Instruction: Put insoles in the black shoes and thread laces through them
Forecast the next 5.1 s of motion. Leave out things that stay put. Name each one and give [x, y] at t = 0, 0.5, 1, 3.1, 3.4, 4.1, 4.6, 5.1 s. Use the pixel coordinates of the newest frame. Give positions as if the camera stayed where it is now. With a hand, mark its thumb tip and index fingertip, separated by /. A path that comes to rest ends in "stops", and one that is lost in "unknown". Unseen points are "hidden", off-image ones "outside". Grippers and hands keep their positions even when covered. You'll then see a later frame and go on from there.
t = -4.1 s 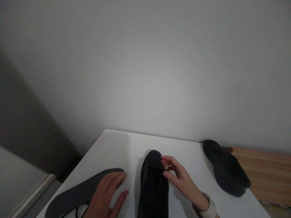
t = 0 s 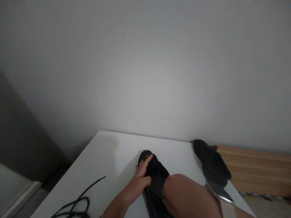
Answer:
gray insole: [159, 188] hidden hidden [157, 192] [156, 188] [154, 180] [158, 200] [158, 200]
left hand: [149, 185]/[153, 156] [149, 185]/[152, 157] [149, 185]/[152, 156] [149, 185]/[153, 157] [149, 185]/[153, 157] [148, 184]/[156, 157] [152, 185]/[150, 168] [147, 177]/[154, 182]
right hand: [167, 197]/[168, 199] [159, 183]/[155, 187] [156, 180]/[152, 183] [171, 213]/outside unknown

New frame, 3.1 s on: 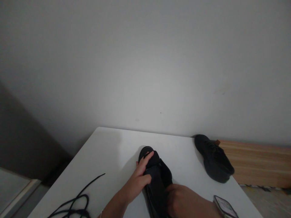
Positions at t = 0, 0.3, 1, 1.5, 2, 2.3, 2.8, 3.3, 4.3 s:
gray insole: [157, 189] [156, 185] [154, 178] [155, 200] stops
black shoe: [157, 182] [156, 182] [156, 182] [156, 184] [153, 185] [152, 185] [150, 185] stops
black shoelace: [76, 199] [76, 199] [76, 199] [76, 199] [76, 199] [76, 199] [76, 199] [93, 194] [142, 179]
left hand: [148, 182]/[153, 153] [148, 182]/[153, 154] [148, 181]/[156, 154] [152, 182]/[150, 165] [147, 175]/[154, 180] [153, 175]/[153, 181] [143, 173]/[146, 164] unknown

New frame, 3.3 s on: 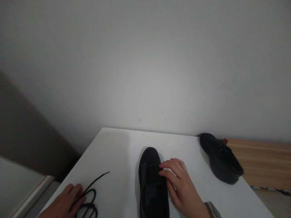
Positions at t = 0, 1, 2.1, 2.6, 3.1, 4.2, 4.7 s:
black shoelace: [97, 191] [140, 179] [161, 154] [157, 159] [153, 155] stops
right hand: [170, 180]/[159, 177] [175, 162]/[170, 164] [275, 158]/[279, 158] [232, 140]/[235, 136] [205, 146]/[200, 144] [165, 165]/[165, 168] [165, 166]/[165, 169]

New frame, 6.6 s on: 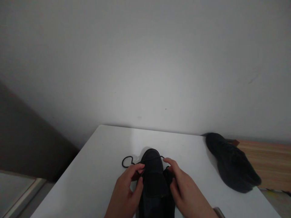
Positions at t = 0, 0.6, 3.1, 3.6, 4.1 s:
left hand: [141, 177]/[145, 167] [142, 176]/[150, 170] [157, 169]/[162, 170] [155, 165]/[160, 165] [162, 183]/[161, 169]
right hand: [173, 182]/[162, 162] [168, 175]/[160, 176] unknown

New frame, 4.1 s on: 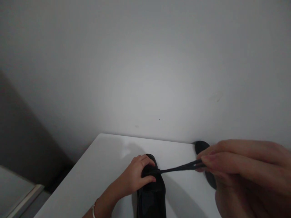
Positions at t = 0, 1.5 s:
black shoe: [151, 189] [152, 200]
left hand: [155, 180]/[155, 168] [120, 182]/[122, 184]

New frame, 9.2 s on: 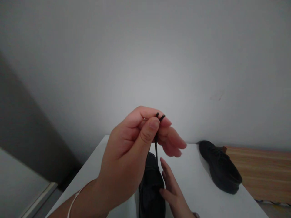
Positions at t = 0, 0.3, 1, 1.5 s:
black shoelace: [156, 151] [163, 155] [169, 137] [148, 159]
left hand: [160, 113]/[172, 126] [178, 125]/[194, 137] [173, 143]/[168, 132] [117, 115]/[116, 117]
right hand: [163, 182]/[165, 158] [186, 148]/[181, 140] [164, 136]/[159, 137] [197, 126]/[195, 123]

